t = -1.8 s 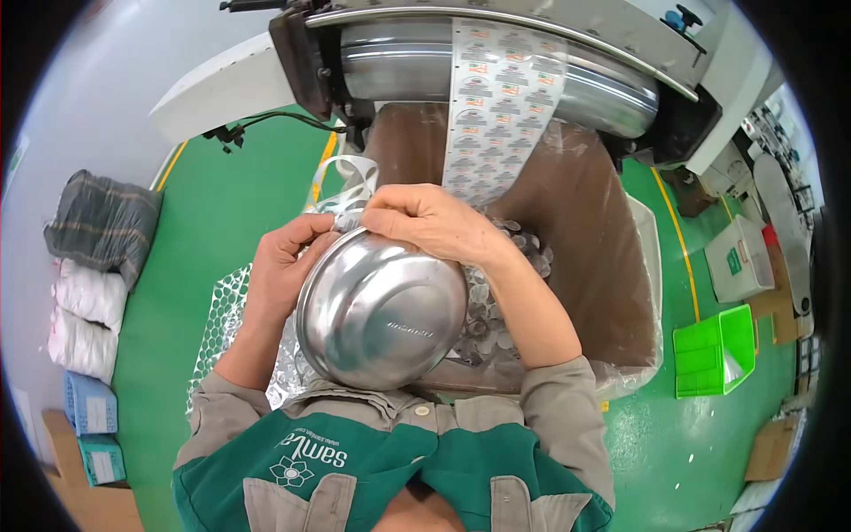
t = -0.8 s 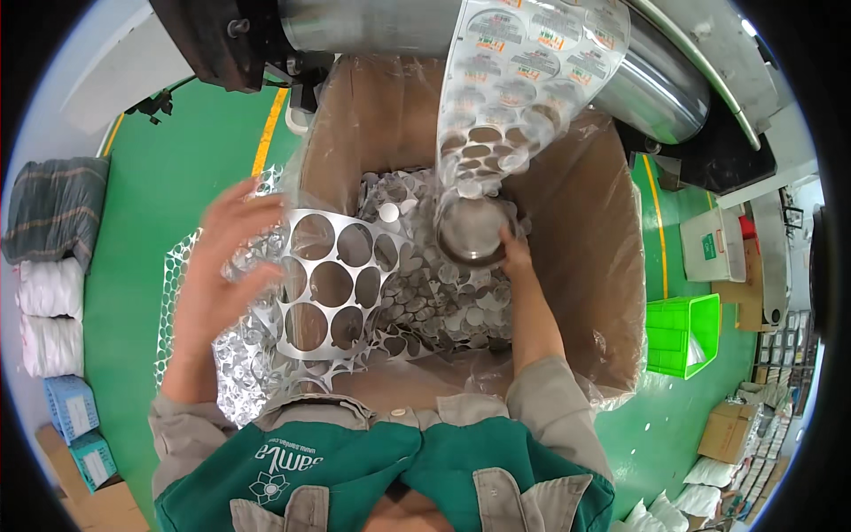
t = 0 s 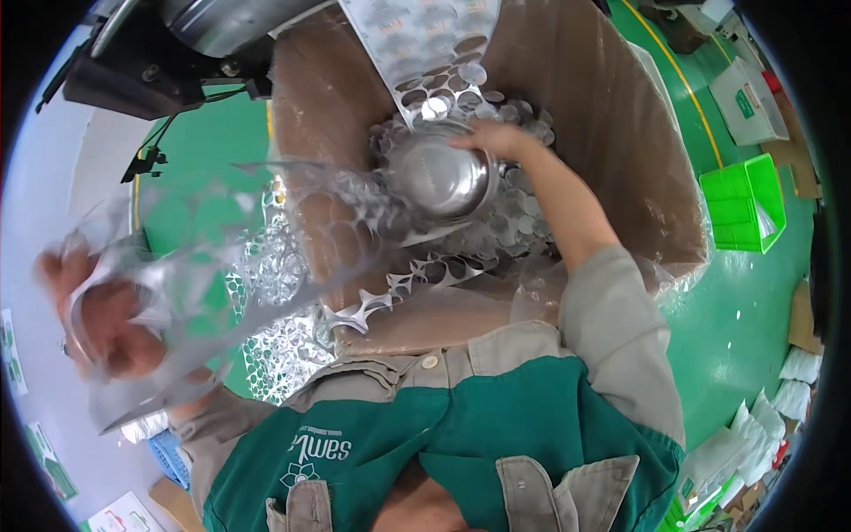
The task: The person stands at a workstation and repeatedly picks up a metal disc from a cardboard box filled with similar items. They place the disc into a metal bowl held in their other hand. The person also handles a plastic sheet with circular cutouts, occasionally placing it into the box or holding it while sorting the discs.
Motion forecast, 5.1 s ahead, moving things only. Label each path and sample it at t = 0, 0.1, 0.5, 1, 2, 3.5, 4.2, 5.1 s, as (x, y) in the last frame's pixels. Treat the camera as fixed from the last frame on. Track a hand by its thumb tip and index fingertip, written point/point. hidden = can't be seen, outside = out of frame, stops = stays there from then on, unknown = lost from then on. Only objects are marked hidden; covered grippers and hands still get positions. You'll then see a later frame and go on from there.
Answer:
stainless steel bowl: (441, 173) (482, 187) (492, 150) (481, 164) (440, 170) (489, 198) (433, 134) (514, 174)
silver foil strip with circular cutouts: (239, 253) (266, 264) (344, 236) (207, 284) (228, 252) (240, 226) (315, 182) (352, 156)
left hand: (114, 306)/(118, 227) (86, 320)/(88, 256) (293, 250)/(279, 172) (58, 351)/(41, 329) (130, 228)/(145, 221) (31, 309)/(30, 286) (306, 229)/(332, 207) (353, 192)/(365, 182)
right hand: (460, 148)/(471, 119) (476, 150)/(486, 142) (462, 137)/(460, 101) (477, 157)/(482, 130) (457, 134)/(465, 117) (481, 168)/(490, 152) (534, 57)/(477, 51) (530, 145)/(532, 151)

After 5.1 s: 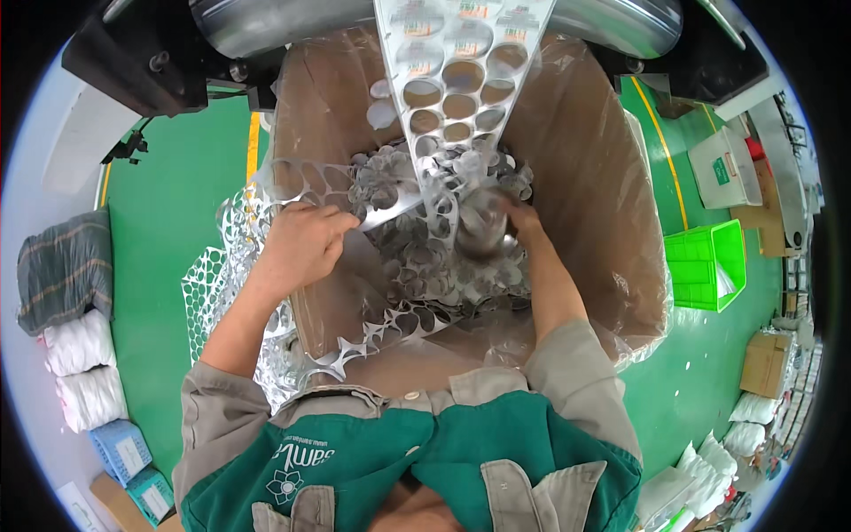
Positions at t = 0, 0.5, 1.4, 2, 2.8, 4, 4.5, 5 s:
stainless steel bowl: (483, 222) (454, 121) (405, 229) (473, 213) (498, 241) (424, 224) (484, 215) (443, 222)
silver foil strip with circular cutouts: (339, 197) (315, 199) (188, 296) (321, 240) (338, 204) (174, 305) (326, 226) (269, 190)
left hand: (337, 237)/(350, 227) (330, 243)/(340, 238) (63, 364)/(19, 243) (347, 288)/(365, 234) (309, 238)/(332, 224) unknown
right hand: (504, 196)/(503, 201) (558, 121)/(516, 89) (444, 187)/(433, 179) (456, 205)/(457, 179) (487, 225)/(487, 216) (440, 203)/(454, 173) (462, 205)/(476, 176) (447, 212)/(456, 192)

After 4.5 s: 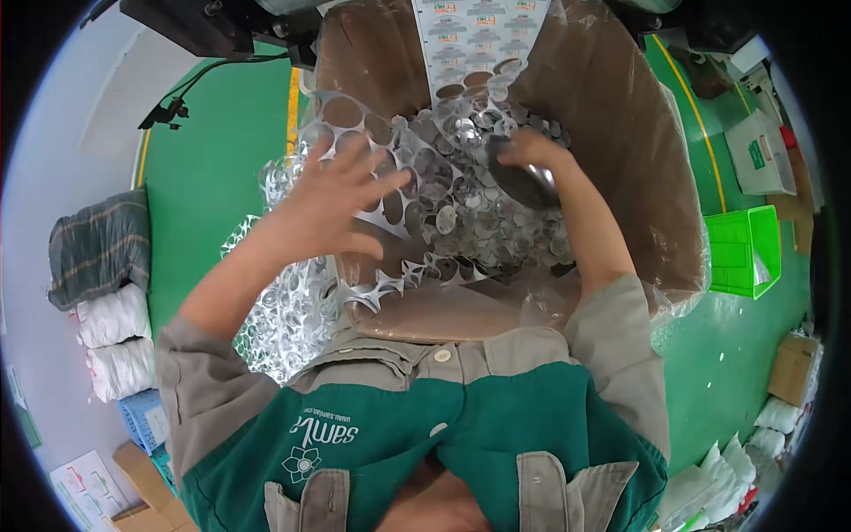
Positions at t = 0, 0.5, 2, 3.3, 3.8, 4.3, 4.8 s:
stainless steel bowl: (523, 173) (483, 181) (480, 170) (514, 157) (504, 190) (545, 56) (526, 155)
silver foil strip with circular cutouts: (366, 160) (313, 112) (234, 154) (407, 204) (322, 146) (353, 160) (381, 150)
left hand: (371, 230)/(386, 179) (236, 97)/(263, 66) (67, 102)/(82, 54) (364, 193)/(383, 168) (146, 115)/(158, 90) (246, 120)/(263, 109) (303, 119)/(312, 111)
right hand: (501, 161)/(514, 135) (487, 171)/(496, 153) (494, 140)/(508, 129) (507, 145)/(509, 125) (512, 182)/(525, 173) (618, 58)/(573, 31) (508, 137)/(512, 132)

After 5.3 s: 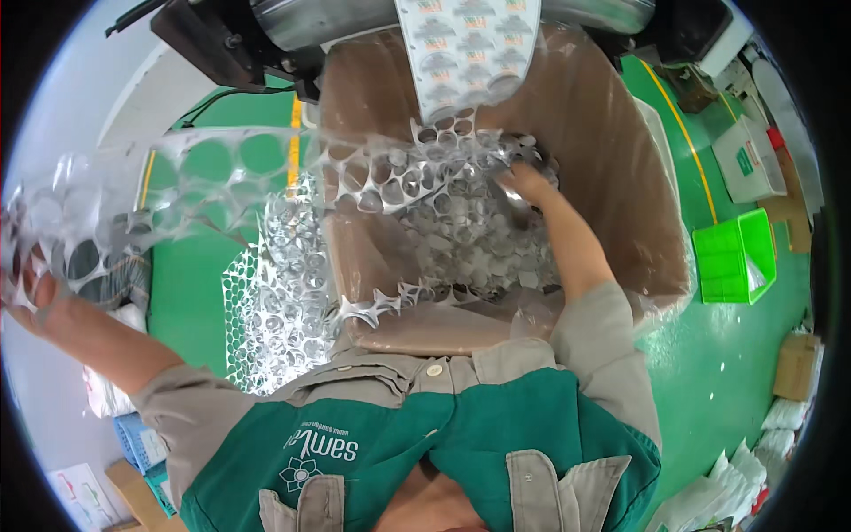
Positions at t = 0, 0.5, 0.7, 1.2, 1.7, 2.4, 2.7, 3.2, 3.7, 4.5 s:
stainless steel bowl: (512, 190) (517, 224) (483, 118) (535, 251) (585, 128) (496, 117) (555, 224) (491, 140) (517, 220) (536, 242)
silver foil strip with circular cutouts: (239, 180) (399, 168) (364, 168) (411, 195) (345, 127) (271, 211) (316, 220) (363, 184) (324, 183) (391, 214)
right hand: (502, 180)/(511, 170) (502, 198)/(505, 188) (550, 99)/(530, 67) (527, 226)/(526, 220) (578, 81)/(571, 94) (579, 98)/(539, 61) (548, 208)/(557, 197) (481, 137)/(489, 116) (495, 212)/(503, 193) (523, 218)/(531, 218)

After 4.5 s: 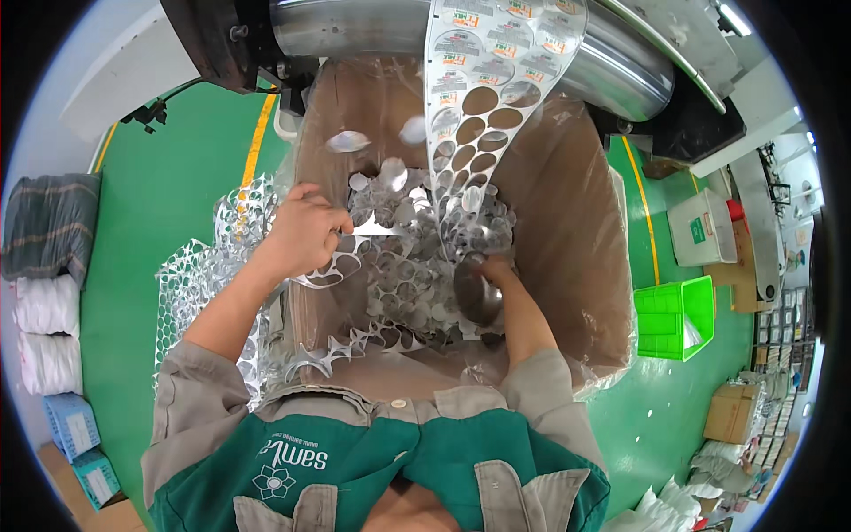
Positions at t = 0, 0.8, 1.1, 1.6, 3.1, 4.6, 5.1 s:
stainless steel bowl: (479, 289) (469, 254) (476, 276) (460, 197) (465, 249) (496, 254) (422, 136)
silver foil strip with circular cutouts: (343, 246) (314, 267) (301, 277) (345, 226) (335, 238) (209, 243) (328, 291)
right hand: (470, 264)/(477, 264) (466, 249)/(477, 235) (471, 268)/(478, 257) (496, 180)/(485, 168) (469, 242)/(473, 225) (464, 250)/(464, 243) (408, 137)/(413, 88)

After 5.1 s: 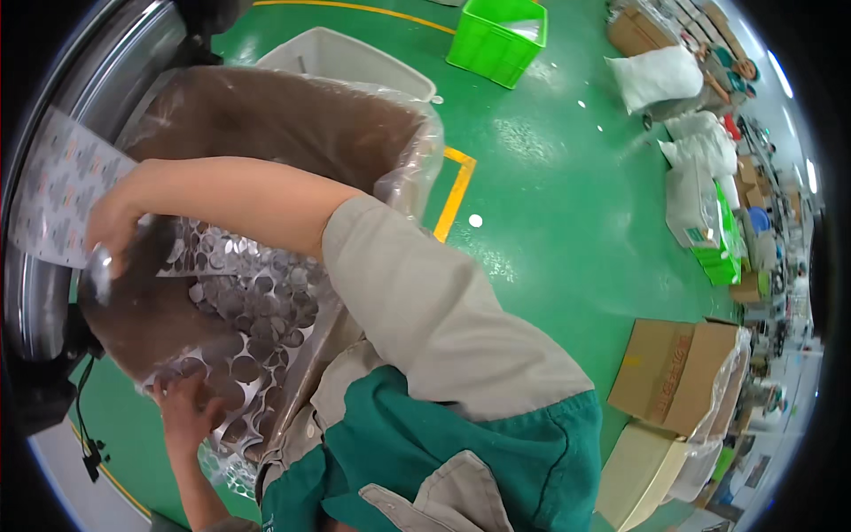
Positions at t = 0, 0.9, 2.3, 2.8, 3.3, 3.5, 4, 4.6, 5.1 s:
stainless steel bowl: (129, 259) (575, 140) (260, 137) (318, 241) (277, 245) (319, 217) (180, 180) (149, 253) (288, 214)
silver foil strip with circular cutouts: (239, 379) (217, 371) (161, 363) (165, 359) (150, 432) (203, 425) (212, 367) (199, 358) (202, 409)
left hand: (215, 406)/(196, 369) (174, 373)/(175, 350) (94, 358)/(85, 329) (108, 364)/(95, 337) unknown
right hand: (120, 279)/(98, 252) (569, 145)/(578, 148) (288, 6)/(240, 17) (284, 224)/(282, 219) (257, 231)/(258, 218) (311, 223)/(307, 207) (201, 149)/(190, 166) (157, 189)/(147, 193) (298, 219)/(292, 205)

